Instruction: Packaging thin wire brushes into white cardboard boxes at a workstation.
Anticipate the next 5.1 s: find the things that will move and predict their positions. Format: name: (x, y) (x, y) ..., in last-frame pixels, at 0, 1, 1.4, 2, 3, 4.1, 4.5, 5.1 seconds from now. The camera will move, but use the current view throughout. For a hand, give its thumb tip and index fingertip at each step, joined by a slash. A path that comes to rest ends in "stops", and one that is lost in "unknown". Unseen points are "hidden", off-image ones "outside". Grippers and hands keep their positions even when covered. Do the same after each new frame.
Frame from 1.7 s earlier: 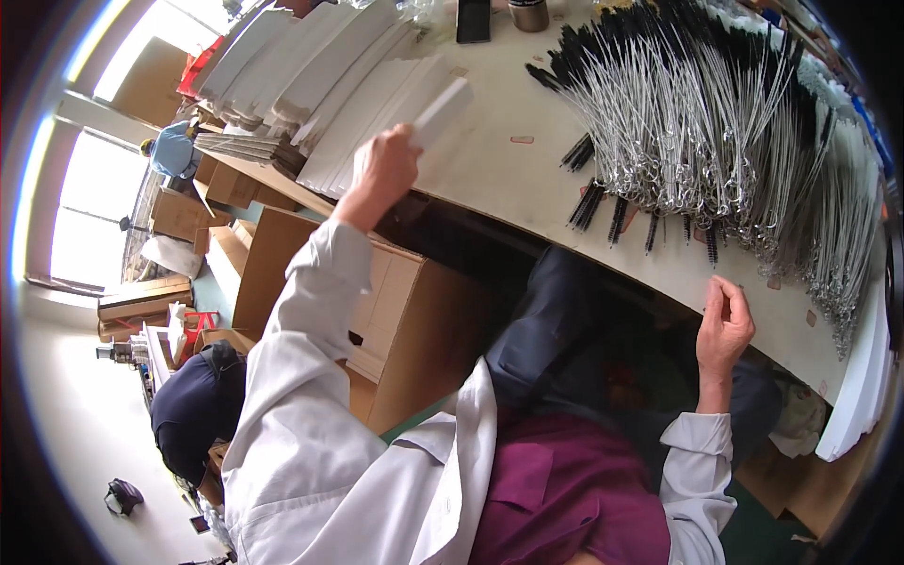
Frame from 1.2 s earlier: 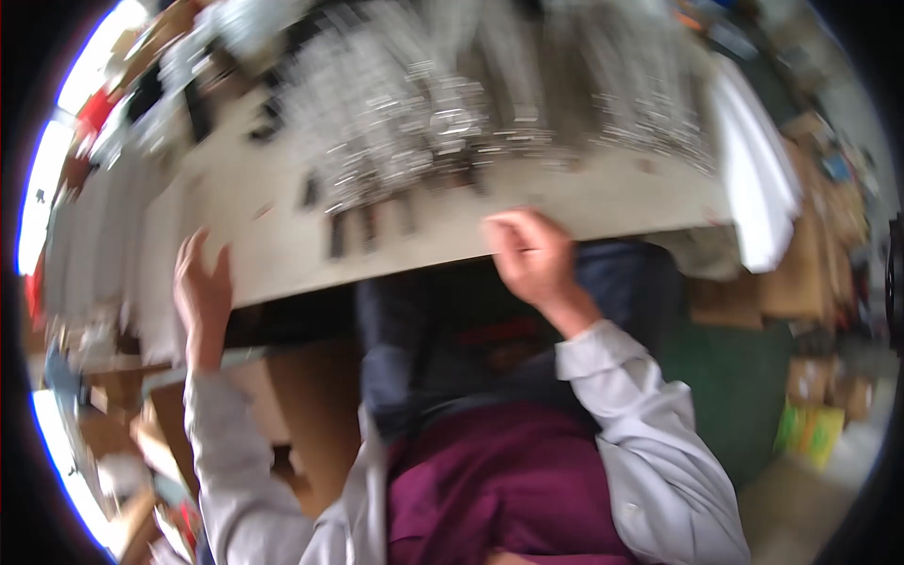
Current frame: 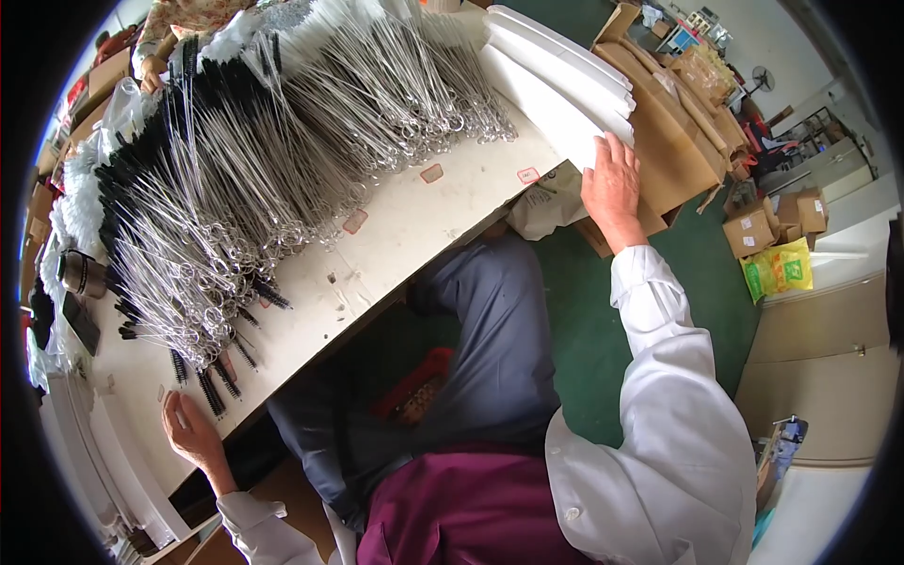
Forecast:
long white cardboard box: (555, 107) (280, 412) (280, 414) (260, 403) (279, 403) (297, 387) (313, 367) (312, 317)
left hand: (180, 398)/(173, 391) (346, 404)/(313, 350) (333, 400)/(298, 351) (303, 377)/(282, 337) (327, 391)/(299, 353) (328, 400)/(291, 359) (338, 387)/(297, 341) (330, 335)/(295, 296)
right hand: (592, 168)/(599, 138) (381, 384)/(340, 357) (369, 390)/(331, 355) (344, 364)/(343, 317) (346, 349)/(344, 352) (369, 364)/(334, 321) (362, 366)/(318, 323) (359, 306)/(328, 271)

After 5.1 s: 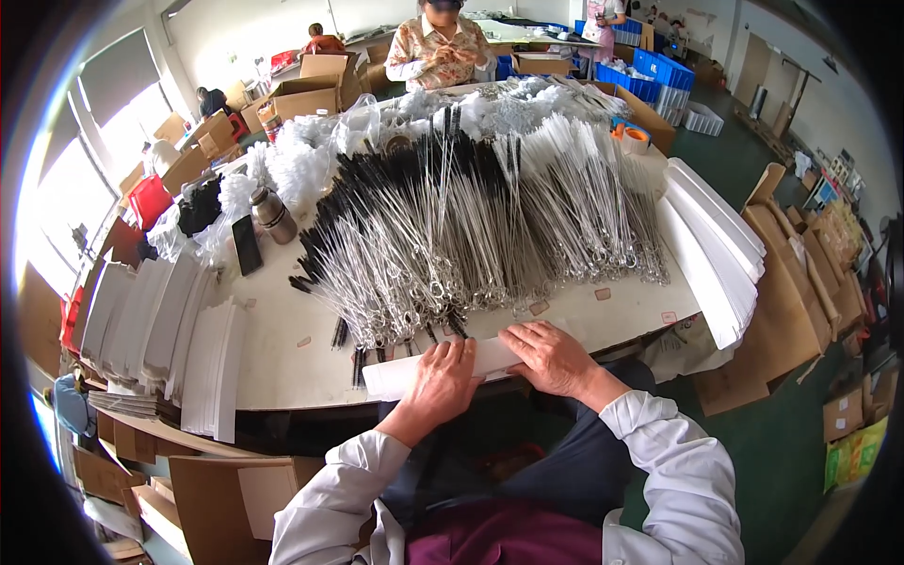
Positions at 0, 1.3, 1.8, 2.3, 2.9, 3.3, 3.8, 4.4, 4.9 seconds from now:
long white cardboard box: (473, 360) (484, 363) (480, 369) (458, 425) (446, 424) (456, 435) (459, 446) (460, 454) (466, 454)
left hand: (479, 380)/(470, 339) (420, 409)/(423, 372) (408, 410)/(412, 378) (468, 443)/(461, 394) (463, 440)/(443, 399) (475, 452)/(462, 410) (480, 457)/(471, 429) (484, 461)/(466, 433) (488, 464)/(469, 442)
right hand: (511, 369)/(504, 333) (550, 366)/(548, 325) (545, 367)/(548, 327) (498, 410)/(483, 390) (497, 423)/(502, 397) (486, 431)/(482, 432) (481, 444)/(481, 428) (474, 443)/(476, 441) (484, 437)/(487, 445)

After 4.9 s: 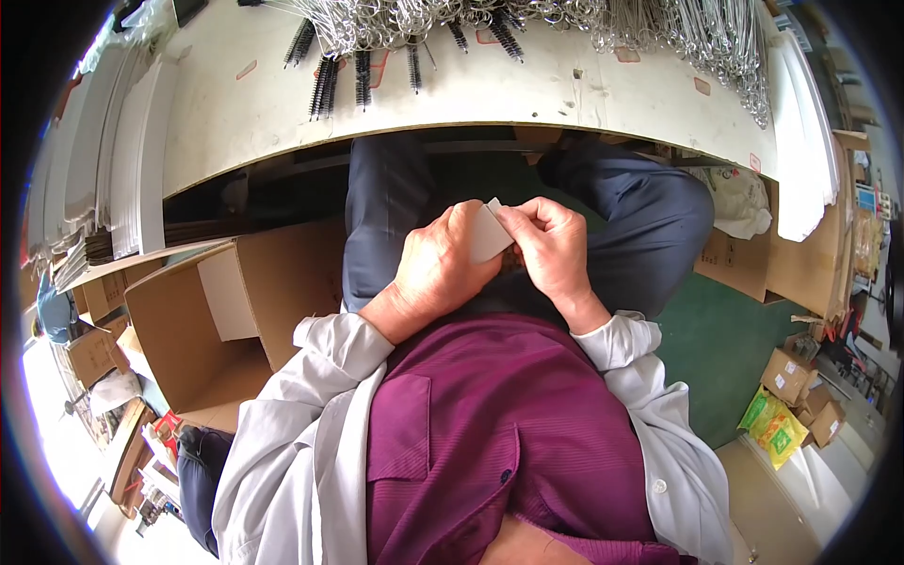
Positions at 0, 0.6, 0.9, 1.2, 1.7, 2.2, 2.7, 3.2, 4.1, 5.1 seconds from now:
long white cardboard box: (482, 236) (476, 223) (462, 230) (415, 208) (203, 162) (199, 141) stops
set of white-bristled wire brushes: hidden hidden hidden hidden hidden hidden outside outside (656, 41) (693, 69)
left hand: (496, 247)/(477, 211) (489, 235)/(471, 198) (481, 238)/(462, 199) (425, 246)/(395, 197) (211, 100)/(183, 116) (310, 60)/(289, 13) (623, 76)/(632, 34) (640, 60)/(650, 59) (607, 226)/(625, 217) (579, 62)/(576, 41)
right hand: (501, 209)/(502, 220) (481, 234)/(487, 192) (471, 233)/(474, 196) (516, 165)/(520, 136) (628, 89)/(630, 84) (638, 52)/(642, 47) (650, 60)/(653, 55) (654, 74)/(660, 63) (657, 70)/(621, 55) (681, 83)/(658, 78)

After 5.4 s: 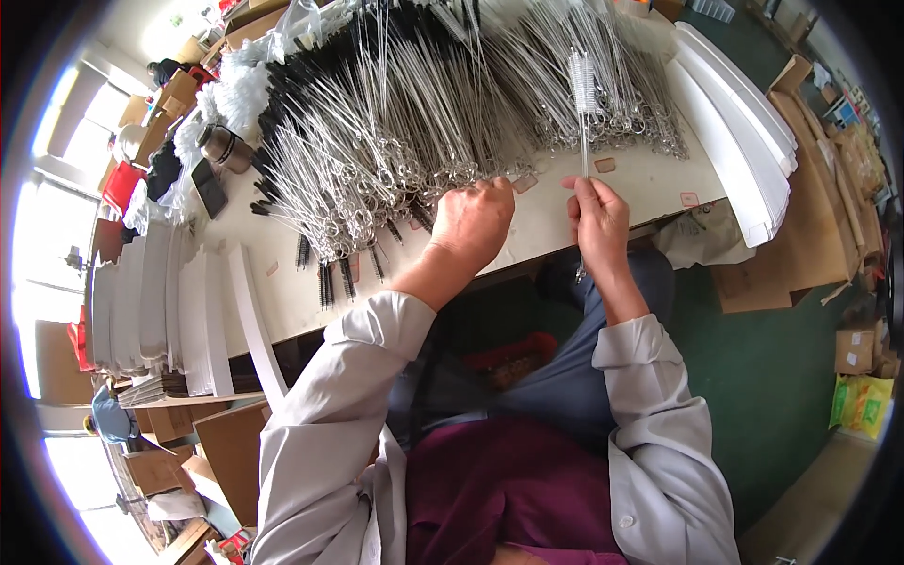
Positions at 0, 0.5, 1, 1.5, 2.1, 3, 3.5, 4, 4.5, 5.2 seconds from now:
set of white-bristled wire brushes: (585, 153) (581, 155) (576, 154) (571, 152) (569, 148) (566, 154) (545, 113) (472, 97) (483, 93) (489, 91)
set of black-bristled wire brushes: hidden hidden hidden (452, 133) (458, 132) (394, 61) (368, 57) (369, 73) (286, 81) (200, 209)
left hand: (496, 207)/(492, 199) (499, 201)/(482, 199) (483, 199)/(470, 205) (476, 195)/(468, 192) (493, 189)/(497, 199) (388, 142)/(393, 147) (313, 117)/(313, 109) (303, 144)/(308, 136) (140, 165)/(153, 145) (69, 182)/(86, 160)
right hand: (580, 178)/(562, 186) (577, 181)/(560, 191) (574, 180)/(558, 192) (570, 183)/(557, 193) (569, 182)/(556, 192) (567, 185)/(554, 196) (541, 148)/(521, 159) (471, 116)/(455, 130) (479, 112)/(463, 128) (489, 108)/(475, 127)

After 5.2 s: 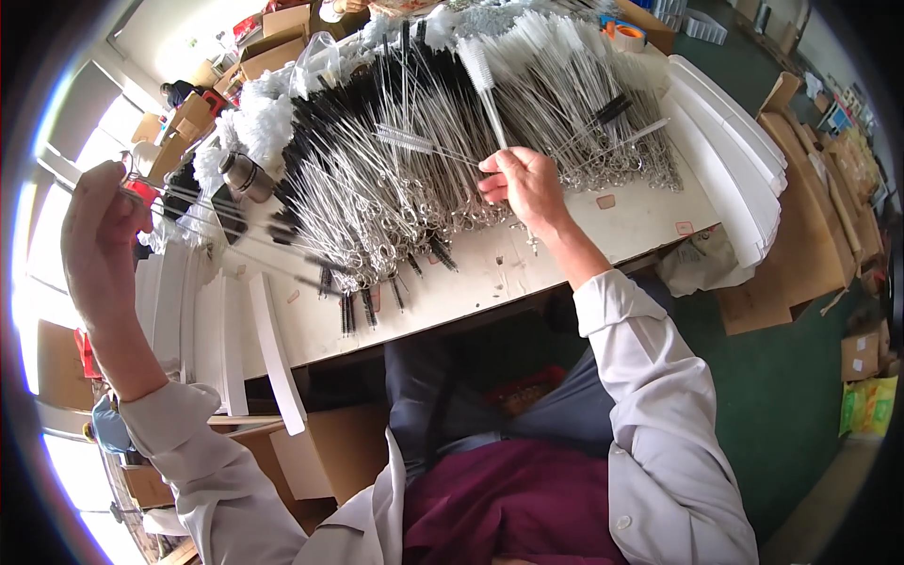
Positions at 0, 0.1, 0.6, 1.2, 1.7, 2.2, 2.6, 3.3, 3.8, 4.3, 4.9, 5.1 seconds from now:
long white cardboard box: (273, 355) (273, 355) (273, 355) (273, 355) (273, 355) (273, 355) (277, 352) (284, 339) (282, 352) (287, 353) (285, 354) (301, 352)
set of white-bristled wire brushes: (499, 134) (519, 132) (495, 157) (428, 258) (431, 281) (438, 301) (437, 327) (421, 380) (425, 385) (431, 384) stops
set of black-bristled wire brushes: (233, 233) (238, 236) (344, 292) (416, 288) (435, 296) (445, 312) (438, 334) (424, 385) (427, 390) stops
left hand: (103, 188)/(120, 170) (103, 197)/(122, 180) (233, 182)/(269, 167) (316, 183)/(344, 176) (331, 221)/(342, 224) (379, 329)/(382, 311) (305, 353)/(273, 358) (287, 341)/(302, 313) (292, 338)/(295, 314) (298, 341)/(310, 322) (302, 340)/(314, 323) (325, 340)/(337, 325)
right hand: (499, 150)/(486, 167) (518, 150)/(504, 166) (506, 183)/(482, 209) (444, 274)/(427, 302) (472, 325)/(459, 339) (481, 339)/(474, 358) (483, 353)/(483, 357) (462, 397)/(462, 401) (468, 399)/(473, 406) (466, 399)/(479, 411) (469, 404)/(482, 419) (465, 394)/(479, 411)

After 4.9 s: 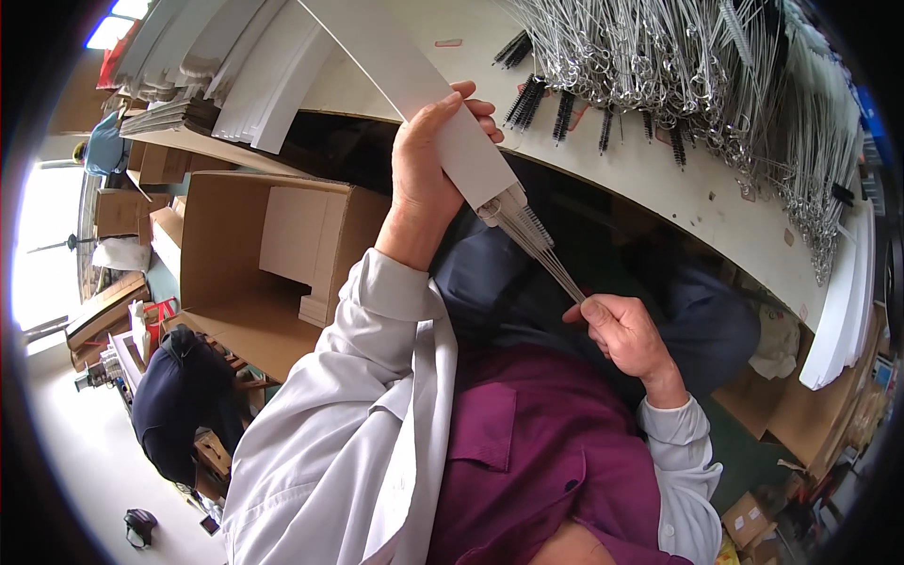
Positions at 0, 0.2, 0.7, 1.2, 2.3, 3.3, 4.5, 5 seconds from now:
long white cardboard box: (418, 96) (447, 107) (484, 135) (564, 179) (557, 292) (551, 295) (564, 295) (572, 291)
set of white-bristled wire brushes: (545, 257) (553, 252) (592, 241) hidden (623, 267) (621, 274) hidden hidden
set of black-bristled wire brushes: (542, 263) (550, 257) (591, 249) hidden (616, 284) (619, 292) hidden hidden
left hand: (454, 96)/(473, 87) (487, 115)/(502, 110) (489, 116)/(513, 123) (577, 202)/(594, 216) (550, 300)/(557, 262) (547, 309)/(566, 263) (550, 310)/(562, 269) (561, 313)/(567, 263)
right hand: (585, 301)/(572, 320) (590, 289)/(577, 310) (624, 262)/(616, 256) (613, 239)/(608, 243) (634, 277)/(639, 267) (642, 272)/(627, 270) (612, 282)/(622, 272) (605, 296)/(611, 278)

